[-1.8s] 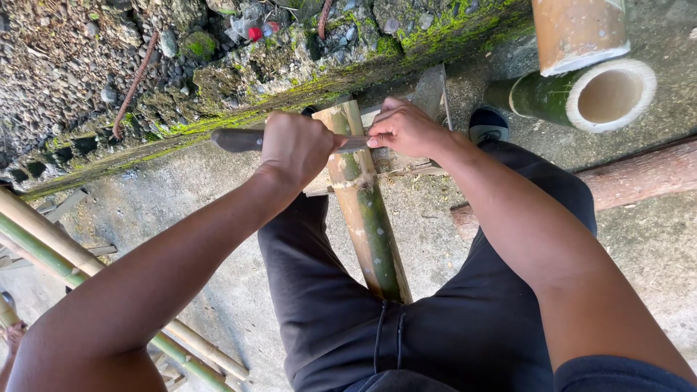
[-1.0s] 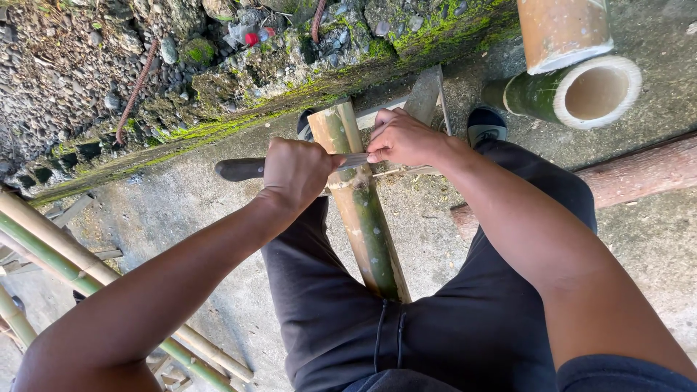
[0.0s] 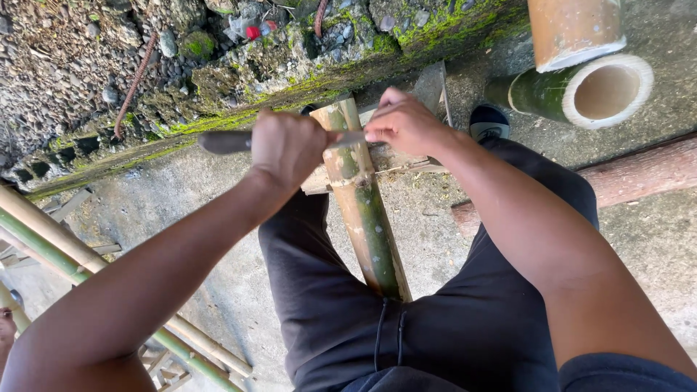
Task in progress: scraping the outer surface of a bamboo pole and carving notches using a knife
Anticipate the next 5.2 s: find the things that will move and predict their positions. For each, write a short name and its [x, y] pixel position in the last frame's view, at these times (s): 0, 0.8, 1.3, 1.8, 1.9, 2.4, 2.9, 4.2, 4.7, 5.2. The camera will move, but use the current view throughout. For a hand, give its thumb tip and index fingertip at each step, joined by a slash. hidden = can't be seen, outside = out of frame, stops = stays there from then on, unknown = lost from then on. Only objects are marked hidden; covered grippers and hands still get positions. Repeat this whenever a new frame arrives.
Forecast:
large knife with dark handle: [292, 139] [299, 150] [298, 168] [303, 174] [302, 172] [350, 147] [458, 55] [440, 45] [437, 53] [303, 175]
partly scraped green and tan bamboo pole: [363, 205] [363, 205] [363, 205] [363, 205] [363, 205] [363, 205] [381, 199] [378, 202] [374, 214] [374, 214]
left hand: [335, 139]/[292, 156] [313, 153]/[316, 153] [340, 169]/[300, 187] [342, 174]/[305, 184] [325, 164]/[291, 183] [345, 179]/[369, 183] [428, 219]/[401, 216] [352, 82]/[351, 87] [325, 73]/[329, 97] [318, 228]/[324, 226]
right hand: [370, 142]/[369, 139] [371, 151]/[374, 153] [372, 168]/[370, 163] [381, 173]/[379, 169] [386, 154]/[382, 143] [368, 234]/[358, 211] [419, 141]/[433, 158] [409, 128]/[418, 144] [409, 135]/[416, 150] [323, 272]/[325, 241]

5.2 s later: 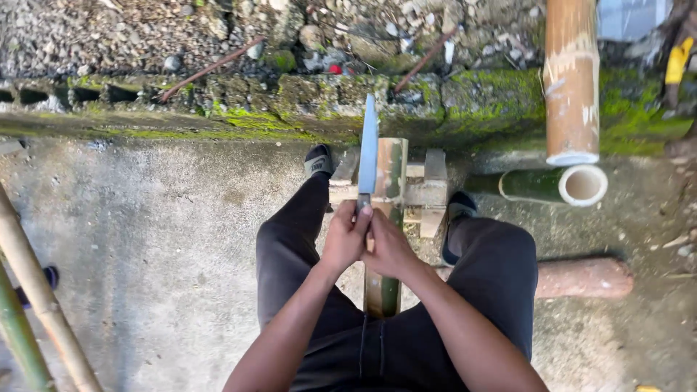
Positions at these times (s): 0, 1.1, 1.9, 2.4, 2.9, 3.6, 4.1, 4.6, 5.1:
large knife with dark handle: [368, 161] [353, 129] [360, 112] [357, 114] [351, 122] [356, 113] stops
left hand: [367, 205]/[364, 210] [366, 127]/[341, 126] [380, 118]/[352, 105] [378, 122]/[344, 110] [373, 132]/[337, 125] [378, 120]/[344, 112] stops
right hand: [353, 247]/[361, 222] [406, 130]/[408, 121] [404, 136]/[406, 137] [402, 137]/[403, 137] [400, 142]/[401, 143] [403, 134]/[404, 136] stops

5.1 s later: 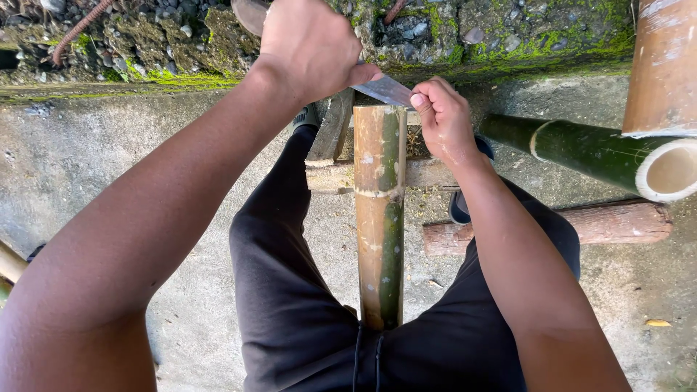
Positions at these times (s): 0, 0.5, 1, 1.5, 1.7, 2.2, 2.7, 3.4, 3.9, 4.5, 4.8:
large knife with dark handle: [334, 63] [337, 64] [331, 74] [332, 86] [332, 88] [336, 75] [337, 64] [333, 85] [332, 88] [325, 96] [325, 98]
left hand: [373, 80]/[318, 68] [374, 77]/[326, 63] [368, 92]/[307, 86] [369, 100]/[306, 101] [369, 103]/[306, 104] [376, 89]/[311, 83] [378, 81]/[321, 67] [370, 104]/[307, 98] [370, 111]/[310, 103] [366, 114]/[303, 112] [366, 116]/[307, 113]
right hand: [414, 92]/[416, 96] [414, 92]/[416, 96] [412, 97]/[414, 101] [412, 103]/[414, 105] [412, 104]/[414, 106] [416, 101]/[417, 101] [414, 95]/[416, 98] [413, 110]/[414, 112] [406, 112]/[412, 114] [402, 112]/[404, 113] [401, 115]/[404, 117]

